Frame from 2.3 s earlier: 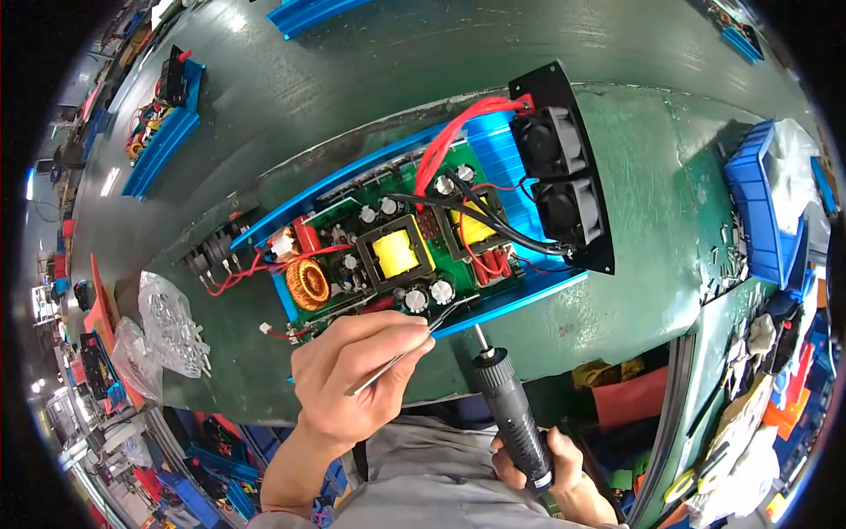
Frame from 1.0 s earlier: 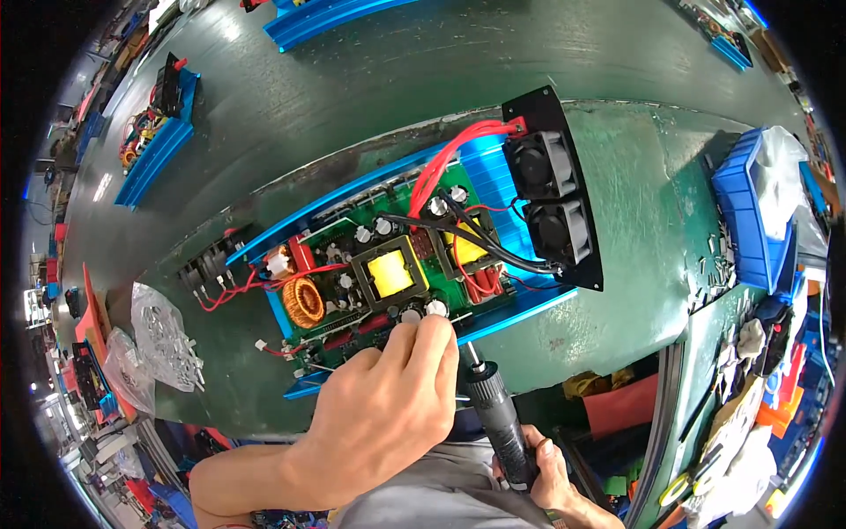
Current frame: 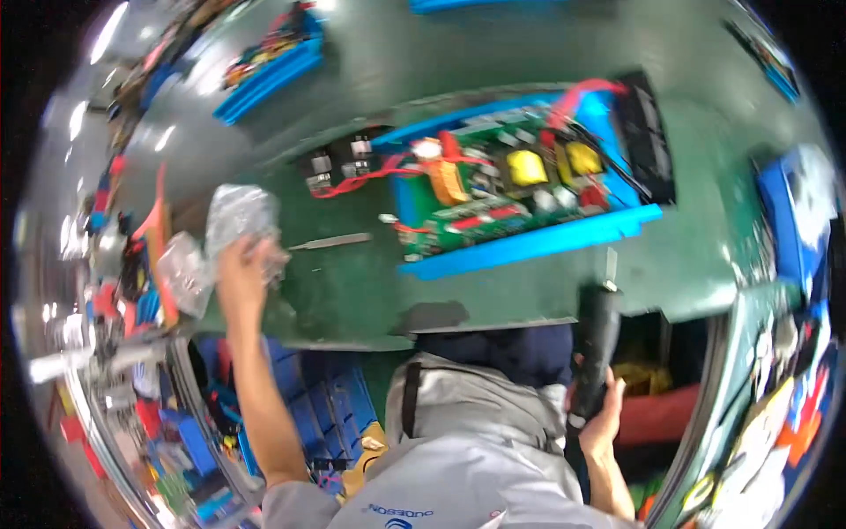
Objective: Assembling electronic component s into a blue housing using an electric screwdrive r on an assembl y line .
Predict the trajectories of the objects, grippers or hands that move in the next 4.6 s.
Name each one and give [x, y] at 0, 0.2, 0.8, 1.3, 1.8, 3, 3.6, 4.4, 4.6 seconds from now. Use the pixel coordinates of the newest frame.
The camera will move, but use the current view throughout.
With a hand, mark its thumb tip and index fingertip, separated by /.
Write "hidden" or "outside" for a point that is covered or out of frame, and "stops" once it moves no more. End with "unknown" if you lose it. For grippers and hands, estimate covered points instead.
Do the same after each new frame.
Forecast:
black electric screwdriver: [595, 346] [538, 348] [516, 343] [515, 333] [513, 369] [550, 352] [535, 331] [535, 325] [535, 342]
left hand: [259, 246]/[247, 241] [242, 240]/[237, 234] [420, 194]/[425, 172] [460, 201]/[464, 194] [460, 244]/[480, 235] [284, 250]/[279, 244] [467, 179]/[465, 157] [492, 193]/[505, 189] [497, 204]/[494, 199]
right hand: [621, 377]/[578, 362] [569, 384]/[541, 368] [545, 380]/[530, 355] [543, 373]/[531, 350] [561, 371]/[487, 388] [580, 382]/[542, 372] [565, 375]/[550, 347] [571, 368]/[548, 343] [572, 365]/[526, 362]

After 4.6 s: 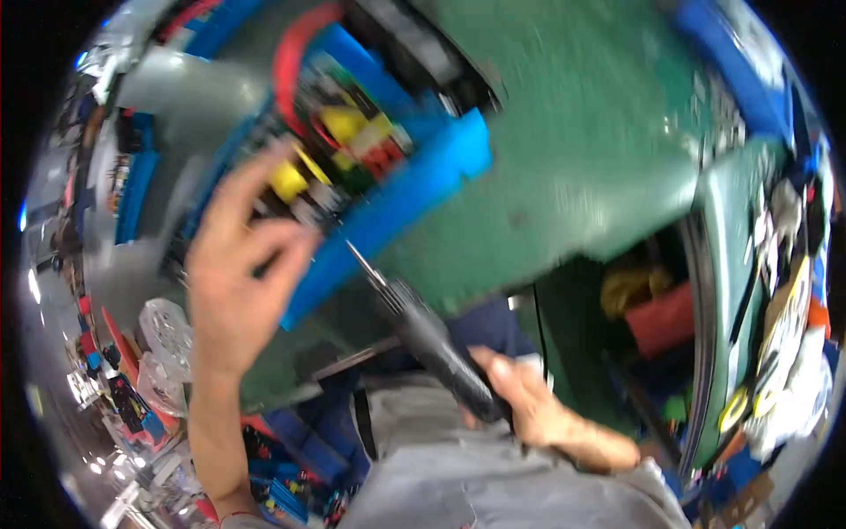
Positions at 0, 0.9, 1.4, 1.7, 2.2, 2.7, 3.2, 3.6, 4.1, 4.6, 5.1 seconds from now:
black electric screwdriver: [434, 346] [474, 351] [504, 330] [527, 325] [457, 338] [434, 350] [391, 362] [382, 362] [395, 380] [417, 386] [430, 401]
left hand: [288, 239]/[277, 239] [312, 262]/[310, 252] [335, 274]/[338, 229] [187, 315]/[174, 305] [176, 346]/[174, 341] [178, 291]/[187, 273] [242, 286]/[243, 271] [242, 279]/[244, 269] [257, 296]/[252, 291] [261, 336]/[273, 302] [279, 332]/[280, 299]
right hand: [483, 362]/[440, 366] [517, 348]/[458, 377] [534, 332]/[472, 367] [563, 341]/[513, 331] [497, 371]/[470, 353] [473, 384]/[457, 352] [438, 395]/[425, 360] [430, 395]/[422, 357] [437, 380]/[404, 401] [455, 383]/[413, 404] [456, 392]/[415, 430]

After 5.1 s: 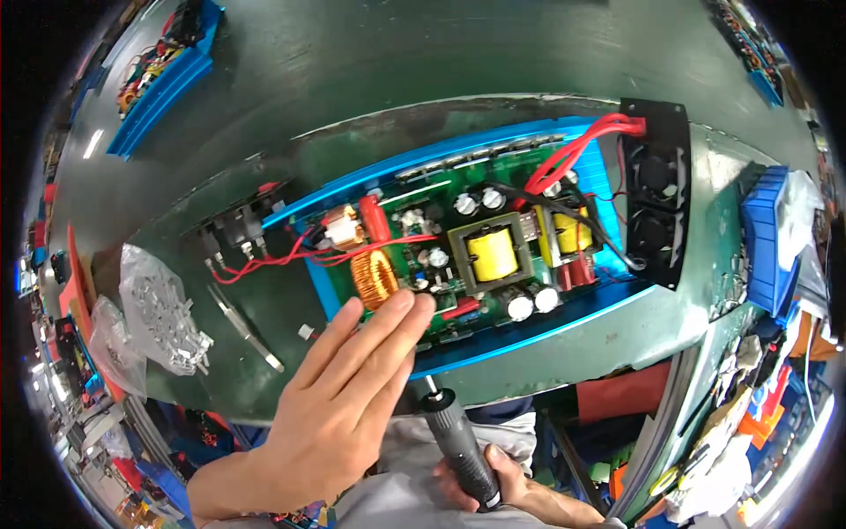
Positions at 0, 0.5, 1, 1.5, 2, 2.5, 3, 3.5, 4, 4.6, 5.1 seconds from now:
black electric screwdriver: [459, 447] [507, 427] [507, 412] [520, 402] [638, 303] [609, 223] [620, 239] [629, 247] [697, 269] hidden hidden
blue housing with circuit board: [476, 249] [477, 244] [442, 30] outside outside stops
blue housing with circuit board: hidden hidden hidden hidden hidden [210, 487] [208, 465] [183, 476] [139, 399] [508, 349] [450, 263]
left hand: [386, 385]/[400, 352] [452, 365]/[456, 347] [433, 89]/[405, 68] outside [155, 144]/[150, 125] [203, 510]/[214, 516] [219, 485]/[228, 477] [199, 494]/[208, 480] [164, 485]/[176, 480] [375, 339]/[330, 304] [343, 208]/[327, 197]
right hand: [495, 446]/[430, 468] [539, 456]/[508, 428] [533, 439]/[512, 411] [537, 439]/[525, 403] [619, 361]/[631, 341] [614, 271]/[642, 241] [611, 282]/[641, 256] [616, 289]/[648, 257] [686, 290]/[707, 273] [720, 274]/[675, 205] [642, 259]/[661, 203]

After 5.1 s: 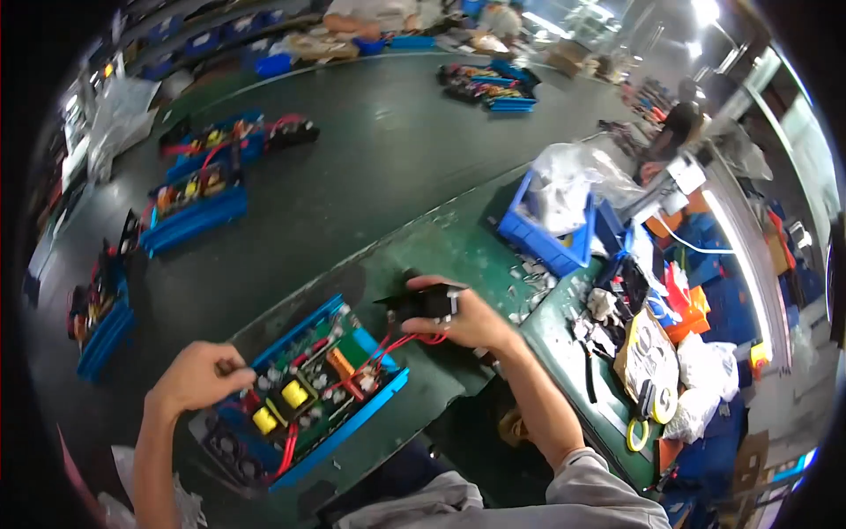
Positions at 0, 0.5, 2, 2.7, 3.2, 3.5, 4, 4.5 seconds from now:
metal tweezers: [215, 469] [215, 469] [215, 469] [208, 463] [259, 476] [300, 482] [293, 459] [252, 456]
left hand: [241, 379]/[232, 377] [202, 438]/[210, 449] [254, 441]/[224, 431] [212, 476]/[206, 476] [203, 495]/[194, 483] [299, 476]/[288, 466] [297, 457]/[286, 454] [286, 446]/[268, 441]
right hand: [408, 328]/[410, 287] [484, 318]/[489, 288] [307, 405]/[283, 408] [398, 410]/[385, 406] [345, 460]/[339, 450] [359, 462]/[351, 452] [362, 464]/[359, 459] [326, 443]/[337, 441]

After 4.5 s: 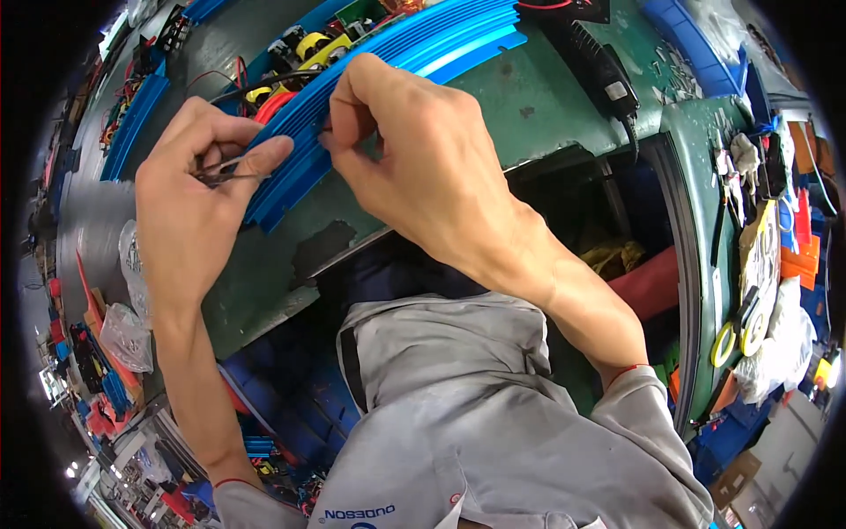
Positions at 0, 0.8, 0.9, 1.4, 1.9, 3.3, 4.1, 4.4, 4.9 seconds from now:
metal tweezers: [225, 171] [298, 218] [301, 221] hidden hidden hidden [203, 231] [255, 163] [267, 167]
blue housing with circuit board: [357, 73] [360, 82] [358, 85] [358, 96] [350, 102] [360, 93] stops
left hand: [277, 149]/[250, 141] [311, 199]/[284, 183] [315, 200]/[289, 186] [211, 207]/[192, 204] [236, 226]/[200, 214] [233, 282]/[227, 279] [202, 236]/[204, 213] [268, 164]/[275, 143] [291, 160]/[288, 150]
right hand: [338, 138]/[354, 125] [356, 171]/[385, 161] [363, 173]/[388, 164] [417, 146]/[430, 141] [434, 164]/[447, 153] [193, 276]/[192, 268] [275, 178]/[253, 165] [377, 128]/[350, 129] [595, 86]/[609, 51]

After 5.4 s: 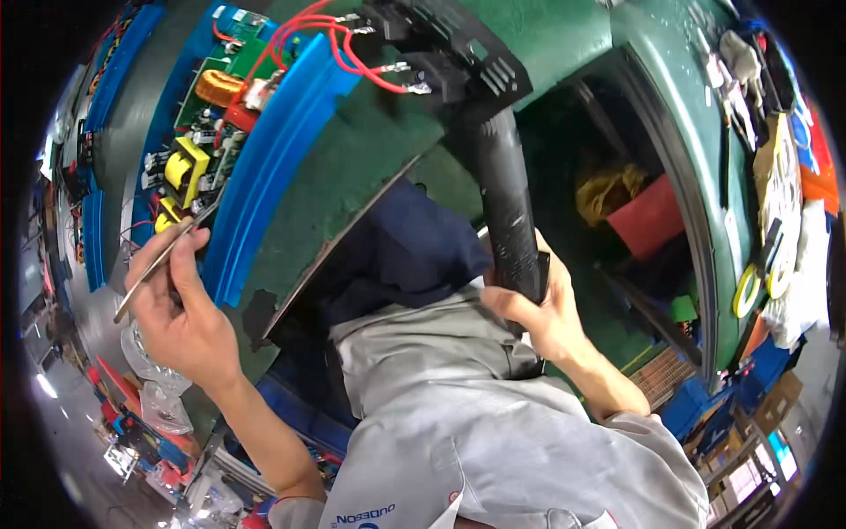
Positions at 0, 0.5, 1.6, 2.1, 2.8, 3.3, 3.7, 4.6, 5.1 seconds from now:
black electric screwdriver: [506, 198] [374, 279] [420, 279] [433, 286] [399, 316] [401, 311] [403, 310] [437, 290] [436, 287]
metal tweezers: [159, 264] [168, 241] [201, 278] [223, 249] [230, 260] [201, 107] [207, 23] [256, 282] [278, 251]
left hand: [177, 242]/[169, 228] [186, 221]/[176, 207] [234, 229]/[211, 218] [246, 238]/[215, 207] [237, 233]/[213, 198] [178, 25]/[205, 0] outside/[251, 3] [262, 259]/[228, 219] [257, 250]/[243, 210]
right hand: [487, 291]/[496, 249] [416, 329]/[420, 275] [473, 274]/[435, 315] [451, 351]/[446, 320] [425, 375]/[417, 333] [423, 372]/[416, 330] [422, 374]/[418, 333] [454, 330]/[444, 323] [480, 282]/[444, 314]

